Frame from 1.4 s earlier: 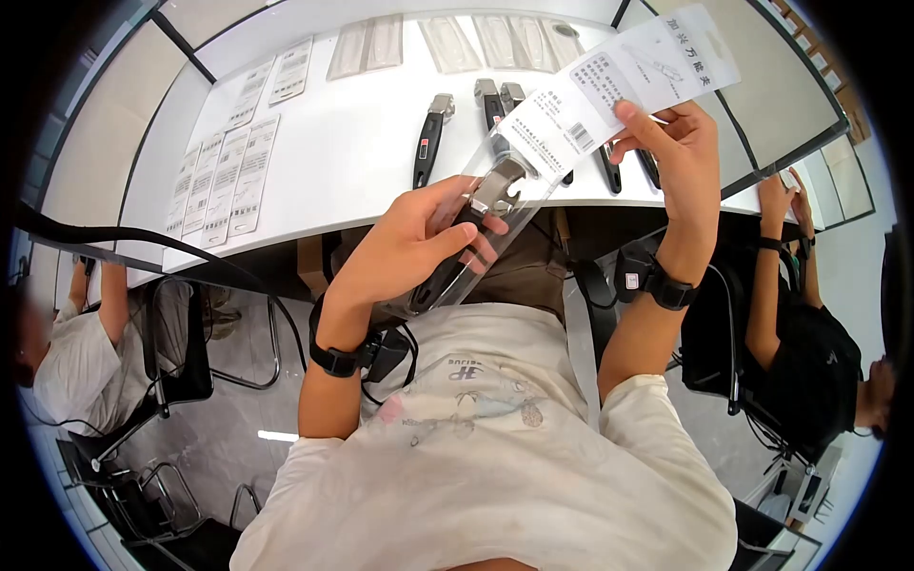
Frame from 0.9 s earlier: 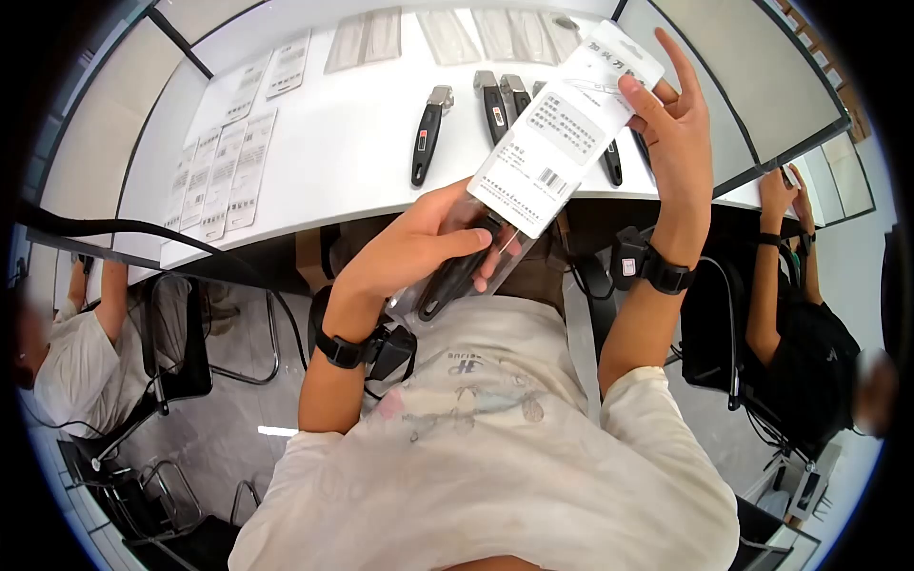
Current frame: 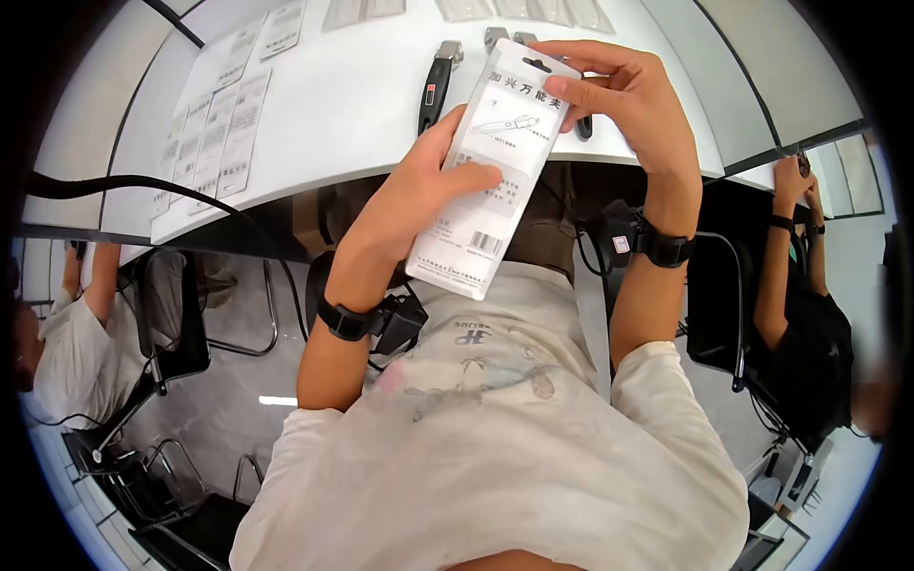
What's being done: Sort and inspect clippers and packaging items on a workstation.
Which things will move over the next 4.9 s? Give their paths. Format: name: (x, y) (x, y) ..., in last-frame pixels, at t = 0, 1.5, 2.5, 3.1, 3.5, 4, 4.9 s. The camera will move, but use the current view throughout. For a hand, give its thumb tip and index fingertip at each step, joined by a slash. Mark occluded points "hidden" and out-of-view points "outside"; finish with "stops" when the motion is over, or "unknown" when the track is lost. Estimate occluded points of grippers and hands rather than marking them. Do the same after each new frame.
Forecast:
black-handled metal clipper: (697, 114) (697, 114) (693, 89) (738, 29) (485, 46) (386, 72) (148, 174)
clear plastic blister shell: (386, 7) (386, 7) outside outside (447, 44) (372, 68) (129, 192)
left hand: (510, 168)/(506, 116) (412, 106)/(434, 76) outside (490, 21)/outside (464, 74)/(473, 37) (416, 72)/(434, 80) (118, 183)/(115, 178)
right hand: (547, 82)/(534, 48) (785, 192)/(783, 188) (666, 119)/(677, 115) (678, 59)/(676, 46) (506, 72)/(526, 66) (444, 94)/(456, 88) (266, 197)/(261, 191)

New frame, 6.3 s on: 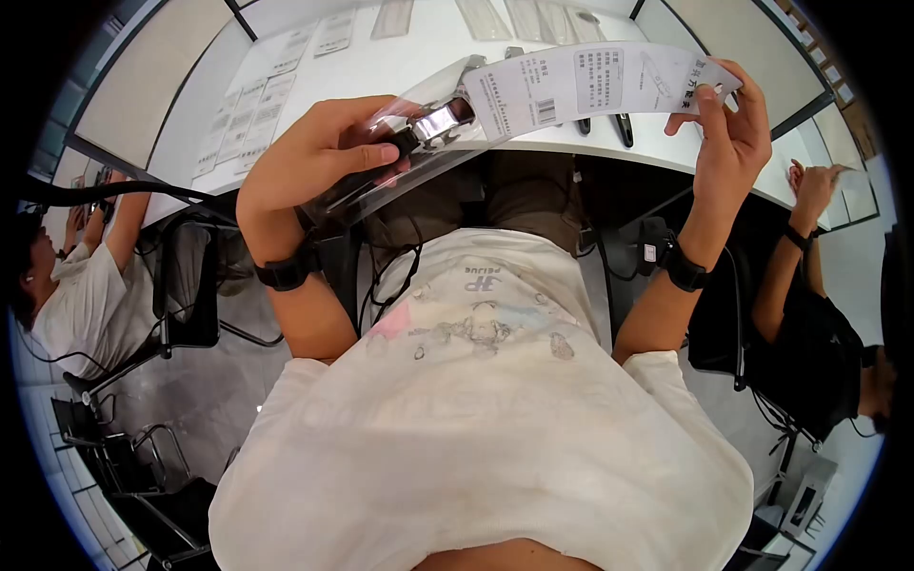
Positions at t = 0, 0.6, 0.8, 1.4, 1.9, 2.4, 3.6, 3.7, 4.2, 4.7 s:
black-handled metal clipper: (404, 140) (416, 130) (445, 149) (498, 232) hidden hidden hidden hidden hidden hidden
clear plastic blister shell: (400, 154) (416, 149) (433, 167) (520, 220) (530, 179) (855, 180) hidden hidden hidden hidden
printed backing card: (600, 83) (598, 88) (590, 101) (585, 152) (536, 172) (857, 176) hidden hidden hidden hidden
printed backing card: hidden hidden hidden hidden (679, 116) (679, 116) (679, 116) (678, 114) (677, 92) (445, 92)
clear plastic blister shell: hidden hidden hidden hidden hidden hidden hidden (683, 109) (680, 85) (442, 66)
black-handled metal clipper: hidden hidden hidden hidden hidden hidden hidden (679, 110) (679, 84) (431, 60)
left hand: (393, 145)/(420, 111) (411, 137)/(440, 100) (433, 151)/(467, 109) (578, 183)/(579, 134) (560, 181)/(563, 122) (379, 148)/(567, 121) (463, 193)/(566, 173) (464, 195)/(568, 174) (533, 164)/(576, 170) (410, 50)/(416, 48)
right hand: (704, 83)/(709, 57) (696, 88)/(695, 57) (676, 90)/(675, 54) (648, 89)/(640, 65) (600, 107)/(583, 102) (839, 218)/(835, 222) (688, 123)/(708, 106) (688, 127)/(702, 115) (716, 112)/(719, 108) (503, 65)/(490, 64)

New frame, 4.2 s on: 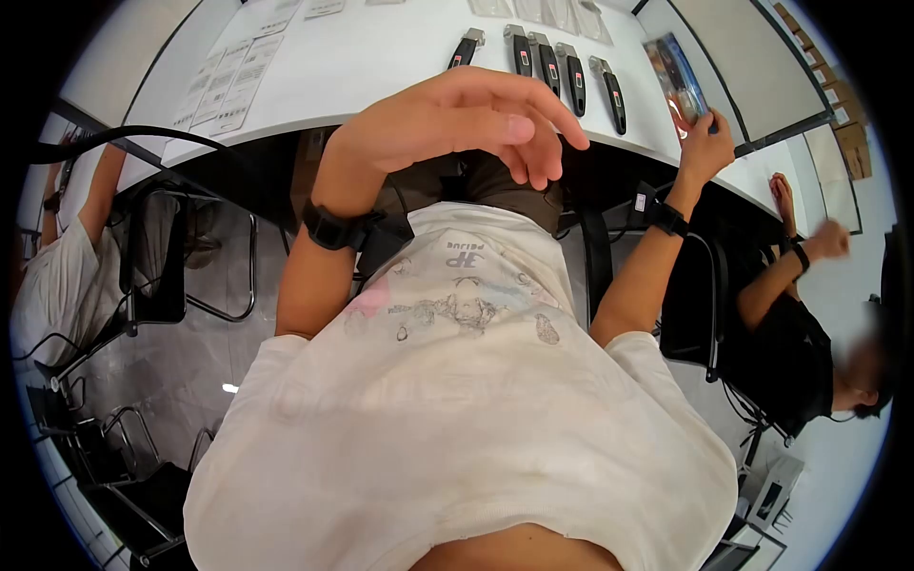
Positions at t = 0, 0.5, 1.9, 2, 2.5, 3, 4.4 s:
printed backing card: (677, 83) (444, 52) (326, 64) stops
clear plastic blister shell: (674, 80) (437, 33) (307, 49) (308, 50) (304, 38) (416, 48) outside
black-handled metal clipper: (674, 79) (432, 22) (304, 55) (305, 55) (300, 42) (418, 48) (410, 58)
left hand: (535, 129)/(575, 142) (408, 13)/(412, 13) (296, 69)/(274, 77) (311, 69)/(289, 76) (315, 57)/(289, 61) (412, 59)/(383, 49) outside
right hand: (708, 109)/(711, 106) (501, 38)/(486, 36) (528, 60)/(510, 58) (525, 64)/(507, 61) (528, 68)/(510, 65) (565, 60)/(548, 58) (483, 79)/(476, 59)

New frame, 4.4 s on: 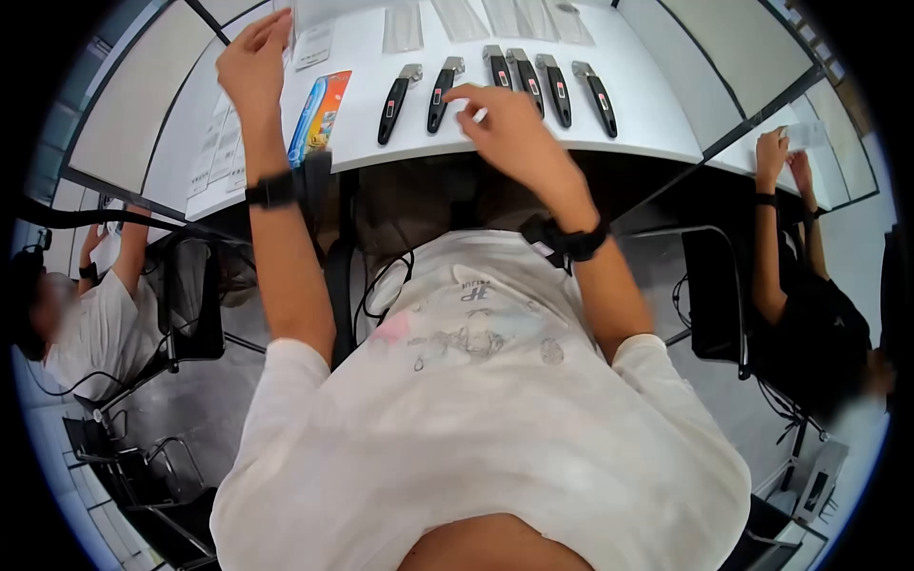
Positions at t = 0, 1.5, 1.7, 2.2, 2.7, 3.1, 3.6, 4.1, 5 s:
black-handled metal clipper: (443, 94) (406, 103) (302, 104) (188, 166) (268, 124) (344, 135) (436, 148) (437, 131) (440, 144)
printed backing card: (320, 116) (320, 116) (317, 121) (310, 133) (393, 51) (394, 152) (619, 9) (585, 24) (543, 35)
clear plastic blister shell: (283, 36) (394, 102) (299, 107) (187, 171) (265, 133) (338, 144) (446, 142) (447, 132) (453, 143)
left hand: (286, 13)/(286, 13) (391, 80)/(430, 84) (296, 87)/(312, 81) (178, 156)/(193, 141) (251, 106)/(290, 81) (343, 118)/(381, 117) (437, 160)/(446, 133) (445, 143)/(446, 111) (460, 137)/(463, 110)
right hand: (458, 112)/(449, 93) (454, 144)/(398, 95) (397, 123)/(355, 59) (317, 177)/(306, 167) (396, 82)/(373, 99) (421, 157)/(414, 152) (613, 39)/(609, 40) (586, 56)/(582, 52) (556, 73)/(554, 58)

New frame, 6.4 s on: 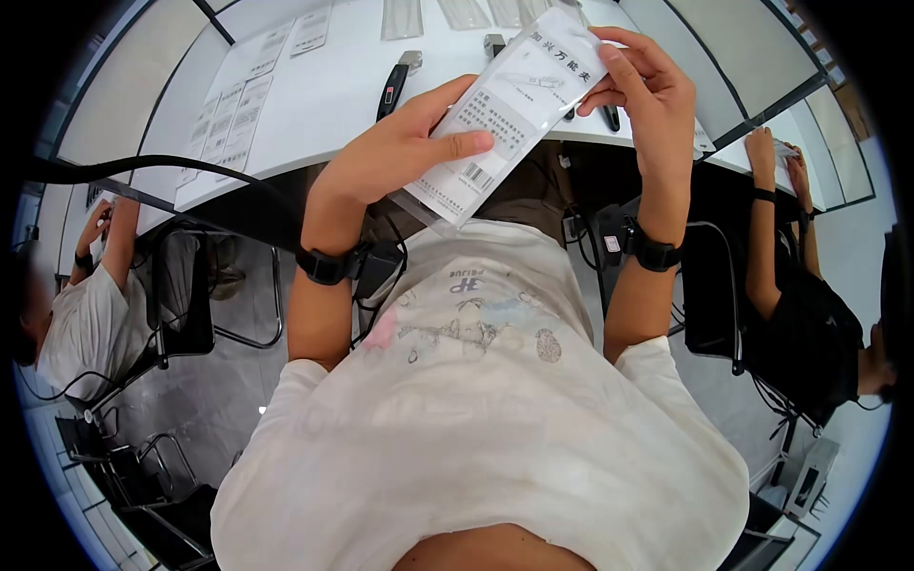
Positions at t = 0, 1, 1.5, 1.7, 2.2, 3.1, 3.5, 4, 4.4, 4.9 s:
printed backing card: (508, 117) (503, 147) (544, 80) (536, 72) (508, 70) (454, 75) (757, 99) (773, 160) hidden hidden
clear plastic blister shell: (500, 126) (496, 152) (537, 84) (528, 76) (505, 73) (451, 78) (757, 102) (773, 163) hidden hidden
printed backing card: (701, 138) (701, 138) (701, 138) (701, 138) (701, 138) (701, 138) (701, 138) (701, 138) (701, 138) (663, 98)
left hand: (496, 142)/(498, 90) (509, 166)/(505, 123) (436, 103)/(438, 74) (425, 97)/(426, 73) (402, 94)/(409, 65) (359, 80)/(357, 40) outside (281, 48)/(320, 18) (271, 54)/(318, 27) (287, 60)/(331, 47)
right hand: (600, 50)/(586, 33) (559, 103)/(554, 85) (616, 64)/(615, 64) (616, 59)/(617, 59) (571, 57)/(580, 55) (556, 71)/(538, 64) (769, 107)/(766, 123) (766, 178)/(764, 174) (753, 162)/(754, 162) (668, 119)/(682, 97)

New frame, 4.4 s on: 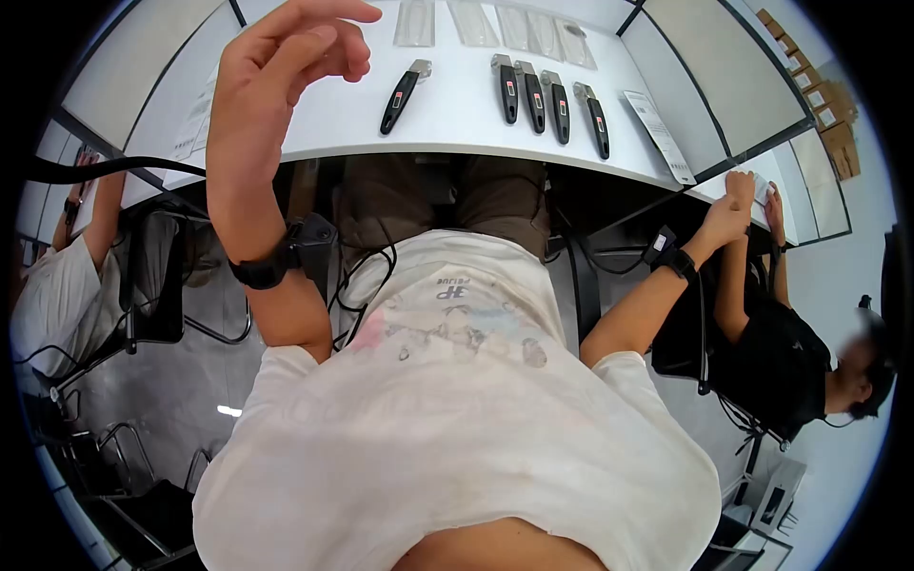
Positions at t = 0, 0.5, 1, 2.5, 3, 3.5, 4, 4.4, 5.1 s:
printed backing card: (658, 136) (655, 132) (661, 91) (511, 95) (539, 105) (536, 102) (511, 94) (401, 74) (812, 142)
clear plastic blister shell: hidden (655, 134) (659, 89) (347, 59) (359, 63) (358, 64) (353, 63) (401, 71) (814, 146)
black-handled metal clipper: hidden (655, 134) (653, 81) (337, 55) (353, 59) (353, 62) (345, 61) hidden hidden
left hand: (323, 31)/(372, 17) (336, 42)/(378, 39) (427, 64)/(457, 71) (350, 45)/(367, 39) (368, 47)/(379, 45) (368, 45)/(379, 45) (362, 41)/(380, 43) (411, 46)/(429, 40) (467, 56)/(484, 50)
right hand: (731, 197)/(732, 197) (655, 152)/(670, 132) (659, 107)/(668, 117) (618, 103)/(615, 89) (649, 109)/(645, 95) (650, 104)/(647, 91) (630, 106)/(629, 89) (528, 91)/(512, 77) (794, 183)/(783, 178)

